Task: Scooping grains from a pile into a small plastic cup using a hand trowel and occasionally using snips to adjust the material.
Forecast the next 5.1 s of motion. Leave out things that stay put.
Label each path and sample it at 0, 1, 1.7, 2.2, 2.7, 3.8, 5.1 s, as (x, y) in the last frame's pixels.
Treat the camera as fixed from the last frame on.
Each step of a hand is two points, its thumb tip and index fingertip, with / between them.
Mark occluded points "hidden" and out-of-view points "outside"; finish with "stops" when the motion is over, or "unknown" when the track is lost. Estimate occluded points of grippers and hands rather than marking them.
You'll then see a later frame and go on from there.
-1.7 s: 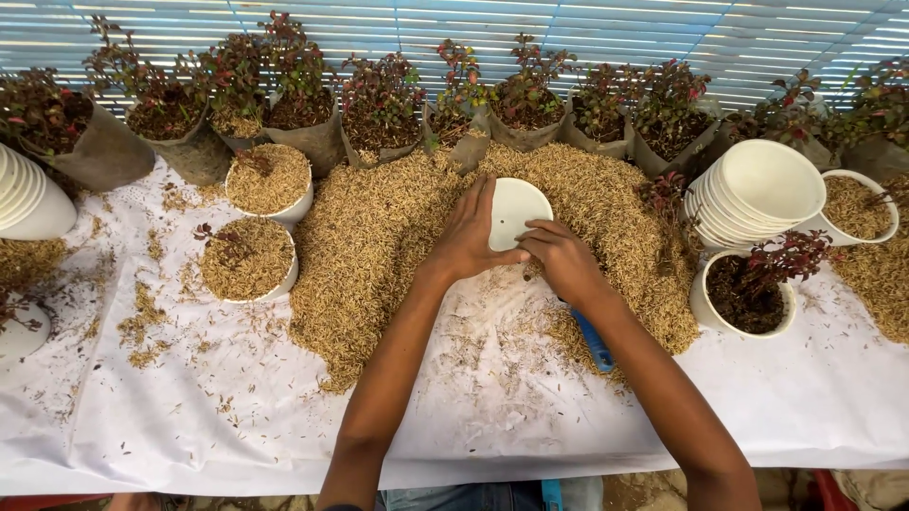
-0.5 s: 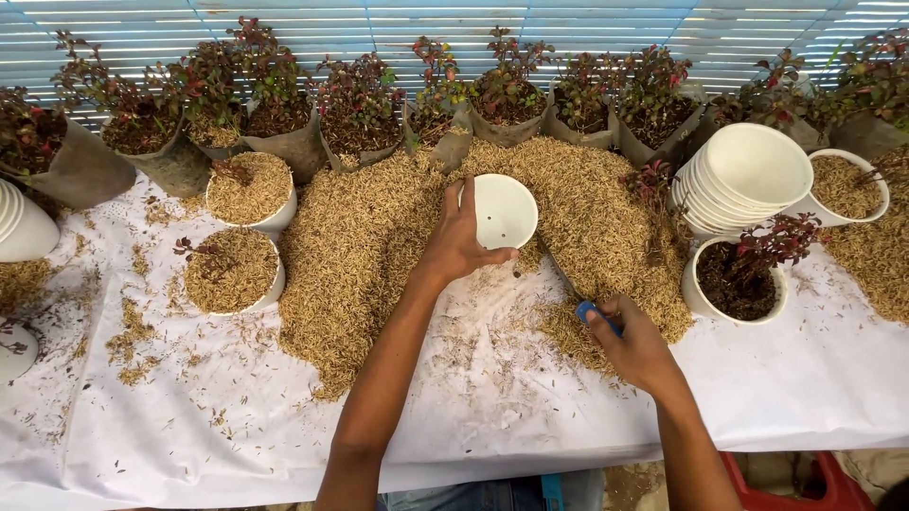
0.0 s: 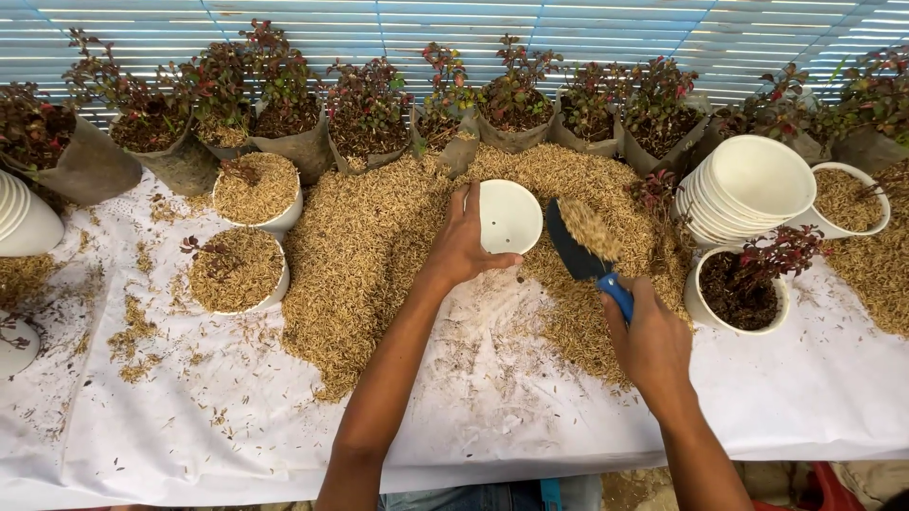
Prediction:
hand trowel with black blade and blue handle: (594, 264) (549, 308) (597, 291) (557, 219) (576, 118) (552, 178) (521, 203)
right hand: (609, 302)/(620, 288) (559, 342)/(567, 342) (611, 327)/(620, 317) (589, 255)/(589, 234) (566, 179)/(553, 152) (536, 188)/(534, 178) (518, 212)/(514, 211)

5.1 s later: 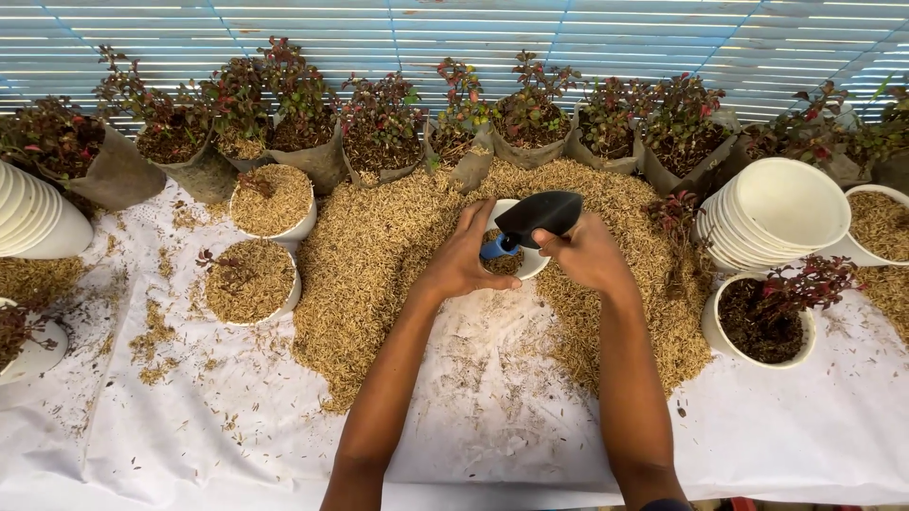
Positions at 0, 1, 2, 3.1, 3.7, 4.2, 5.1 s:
hand trowel with black blade and blue handle: (533, 223) (546, 219) (534, 222) (546, 216) (559, 214) (544, 218) (550, 208)
right hand: (530, 232)/(526, 230) (556, 225)/(545, 216) (549, 224)/(537, 222) (564, 220)/(554, 223) (576, 219)/(574, 237) (563, 218)/(555, 232) (566, 213)/(563, 224)

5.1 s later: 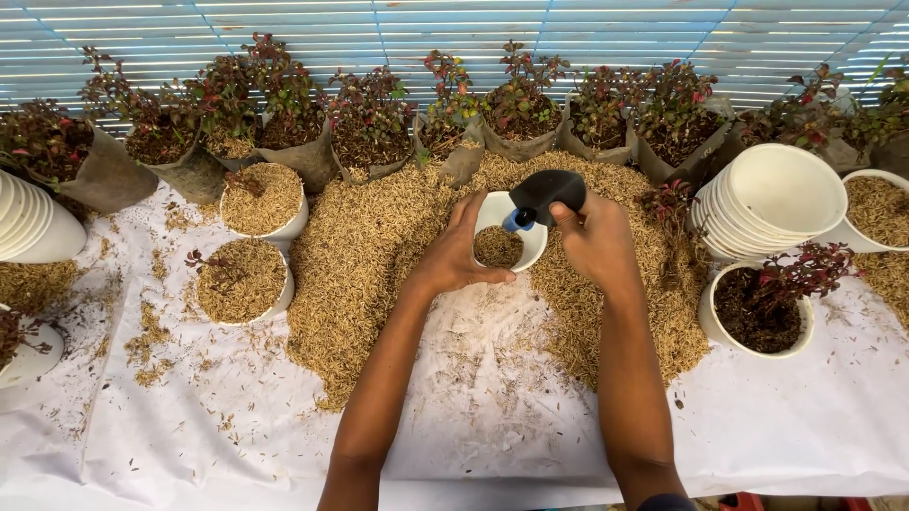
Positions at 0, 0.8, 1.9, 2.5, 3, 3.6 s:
right hand: (557, 205)/(554, 217) (563, 213)/(550, 218) (552, 214)/(536, 209) (561, 206)/(547, 201) (553, 207)/(538, 204) (574, 203)/(571, 220)

